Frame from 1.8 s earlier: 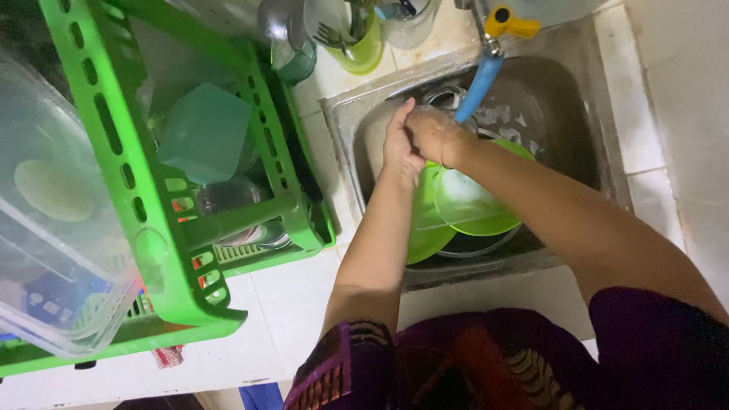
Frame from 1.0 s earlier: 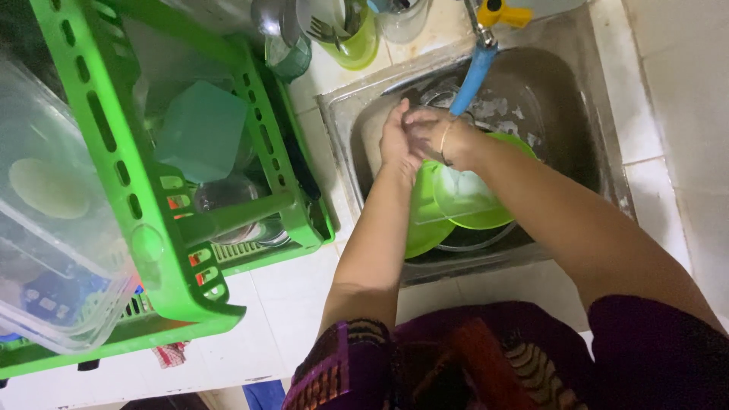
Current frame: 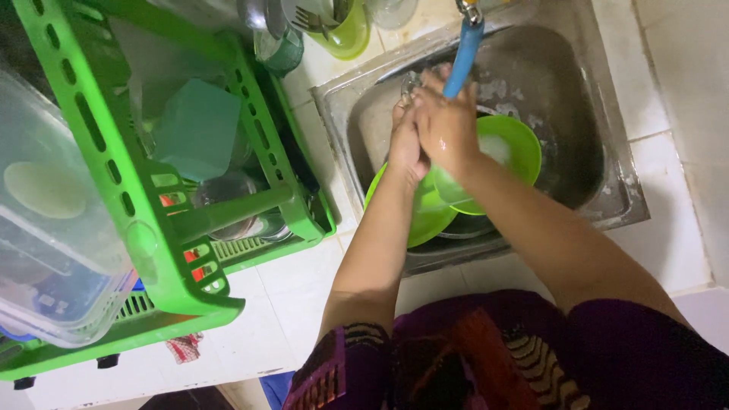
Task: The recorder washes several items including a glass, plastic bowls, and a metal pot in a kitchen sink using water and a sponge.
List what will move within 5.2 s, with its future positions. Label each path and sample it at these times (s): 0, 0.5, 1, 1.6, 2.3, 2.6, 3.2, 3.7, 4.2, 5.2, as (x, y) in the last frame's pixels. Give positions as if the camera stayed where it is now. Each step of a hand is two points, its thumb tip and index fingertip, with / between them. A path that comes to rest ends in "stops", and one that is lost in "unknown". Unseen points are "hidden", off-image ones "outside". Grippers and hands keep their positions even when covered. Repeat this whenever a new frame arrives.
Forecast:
clear glass mug: (419, 105) (437, 124) (440, 120) (459, 132) (420, 121) (416, 114) (426, 122) (424, 116) (454, 124) (426, 129)
left hand: (417, 100)/(418, 98) (430, 101)/(438, 99) (413, 105)/(435, 102) (472, 93)/(409, 65) (389, 78)/(422, 103) (387, 79)/(411, 88) (408, 87)/(427, 102) (409, 88)/(414, 91) (440, 103)/(449, 101) (402, 110)/(434, 115)
right hand: (423, 104)/(419, 91) (442, 109)/(432, 94) (466, 93)/(462, 97) (490, 105)/(466, 110) (436, 159)/(415, 123) (431, 137)/(409, 128) (429, 134)/(405, 133) (419, 125)/(408, 118) (479, 92)/(476, 106) (439, 144)/(433, 132)

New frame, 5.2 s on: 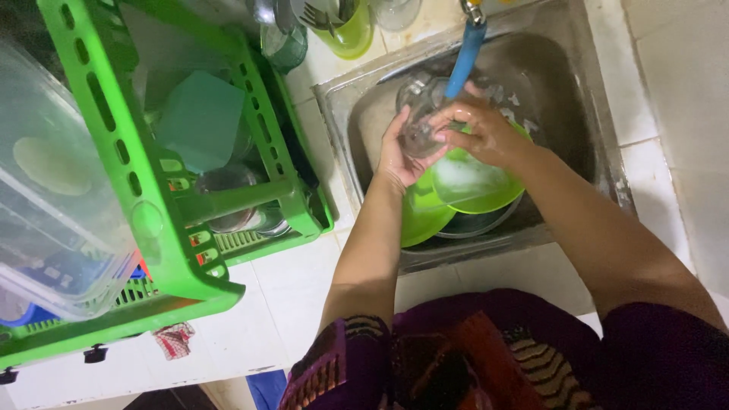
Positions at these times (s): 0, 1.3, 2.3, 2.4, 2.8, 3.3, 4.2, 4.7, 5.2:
clear glass mug: (426, 125) (415, 171) (321, 242) (269, 255) (149, 262) hidden hidden hidden hidden
shallow clear rectangular plastic container: (459, 182) (471, 188) (454, 183) (449, 181) (445, 156) (422, 111) (483, 78) (496, 84) (481, 89)
left hand: (403, 107)/(434, 113) (431, 191)/(386, 122) (304, 269)/(292, 240) (267, 285)/(254, 265) (167, 249)/(122, 261) (182, 207)/(172, 200) (446, 133)/(420, 87) (451, 87)/(456, 98) (415, 100)/(438, 107)
right hand: (439, 138)/(434, 127) (454, 202)/(451, 179) (469, 203)/(465, 194) (468, 199)/(467, 193) (475, 175)/(471, 168) (449, 138)/(439, 136) (505, 104)/(483, 81) (478, 71)/(486, 40) (448, 95)/(453, 67)

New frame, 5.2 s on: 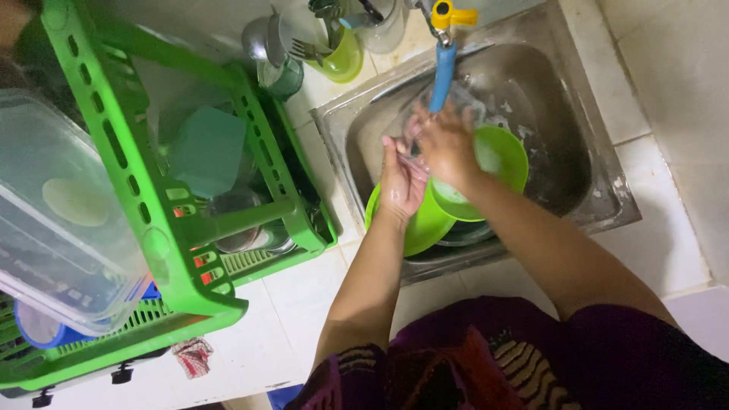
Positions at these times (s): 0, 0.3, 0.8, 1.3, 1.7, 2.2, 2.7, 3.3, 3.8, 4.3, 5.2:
shallow clear rectangular plastic container: (439, 128) (436, 131) (436, 134) (451, 144) (447, 132) (458, 126) (475, 133) (438, 116) (429, 131) (439, 139) (436, 139)
left hand: (385, 138)/(405, 143) (375, 148)/(396, 158) (381, 141)/(396, 136) (401, 120)/(404, 110) (392, 121)/(422, 108) (387, 107)/(415, 97) (428, 102)/(441, 107) (382, 128)/(424, 121) (377, 136)/(412, 119) (380, 139)/(398, 163) (387, 120)/(404, 108)
right hand: (416, 131)/(419, 105) (408, 126)/(411, 91) (463, 75)/(468, 76) (481, 177)/(480, 182) (423, 130)/(420, 106) (444, 204)/(426, 163) (520, 144)/(518, 126) (396, 141)/(403, 103) (411, 118)/(421, 84) (438, 94)/(452, 69) (444, 153)/(448, 139)

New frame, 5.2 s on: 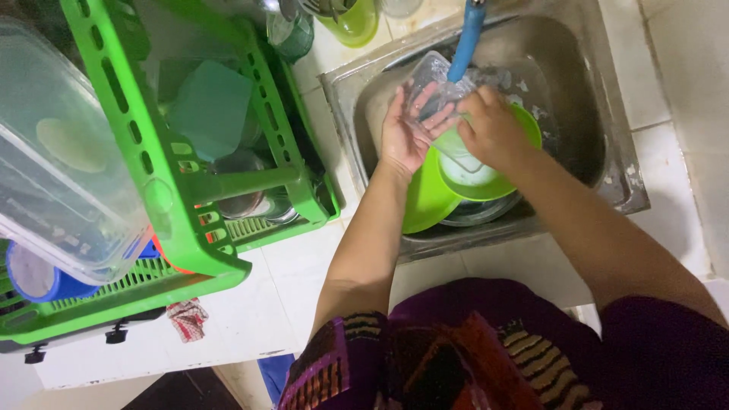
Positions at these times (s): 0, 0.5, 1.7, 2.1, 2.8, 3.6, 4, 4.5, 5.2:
shallow clear rectangular plastic container: (449, 110) (456, 110) (308, 104) (224, 85) (186, 95) stops
lime green plastic bowl: (490, 151) (490, 151) (487, 156) (476, 140) (439, 100) (435, 97) (421, 88) (443, 118) (420, 105)
left hand: (398, 89)/(416, 79) (384, 89)/(418, 80) (463, 218)/(478, 184) (456, 178)/(456, 151) (402, 112)/(412, 101) (382, 86)/(394, 79) (420, 83)/(407, 64) (465, 69)/(458, 69) (375, 84)/(377, 103)
right hand: (456, 127)/(461, 112) (421, 180)/(413, 132) (394, 102)/(393, 62) (252, 76)/(256, 54) (346, 126)/(337, 110) (471, 80)/(458, 76) (442, 91)/(439, 67) (467, 123)/(464, 108) (465, 59)/(453, 65)

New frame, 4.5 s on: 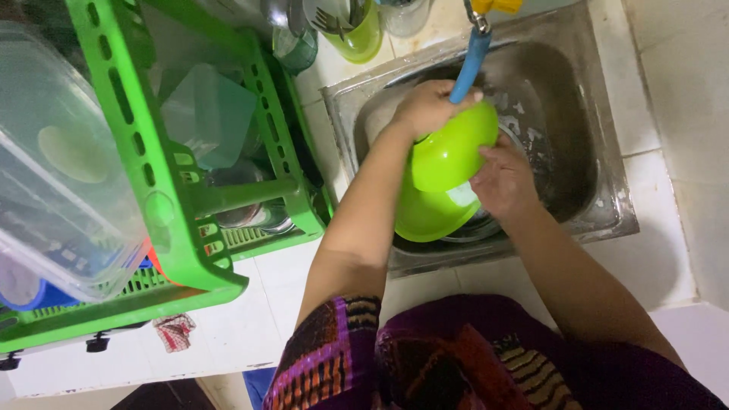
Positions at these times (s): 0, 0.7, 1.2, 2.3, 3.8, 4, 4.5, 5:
lime green plastic bowl: (454, 145) (430, 128) (437, 135) (478, 124) (461, 110) (474, 119) (480, 126) (501, 145)
left hand: (478, 96)/(468, 94) (384, 104)/(384, 122) (401, 107)/(401, 117) (413, 114)/(439, 115) (432, 114)/(413, 83) (423, 114)/(423, 95) (438, 118)/(432, 96) (443, 97)/(469, 116)
right hand: (478, 151)/(475, 136) (477, 84)/(462, 88) (427, 84)/(429, 80) (525, 101)/(514, 84) (451, 119)/(449, 115) (431, 101)/(421, 102) (463, 125)/(464, 127) (499, 179)/(496, 156)

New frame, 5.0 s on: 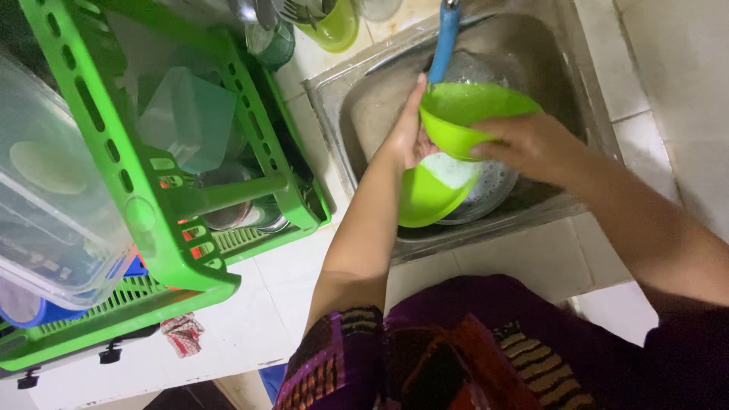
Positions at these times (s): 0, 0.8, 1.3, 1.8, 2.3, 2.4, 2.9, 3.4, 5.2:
lime green plastic bowl: (476, 120) (407, 98) (455, 96) (459, 125) (435, 108) (436, 112) (436, 126) (454, 132) outside
left hand: (420, 80)/(450, 97) (433, 75)/(407, 50) (432, 100)/(390, 83) (419, 78)/(443, 88) (400, 118)/(389, 90) (403, 124)/(390, 93) (392, 125)/(389, 104) (409, 141)/(437, 138) (160, 285)/(143, 277)
right hand: (480, 155)/(475, 132) (442, 69)/(430, 69) (513, 91)/(483, 79) (469, 93)/(479, 107) (456, 140)/(452, 123) (449, 112)/(446, 95) (407, 153)/(419, 167) (497, 128)/(500, 109) outside

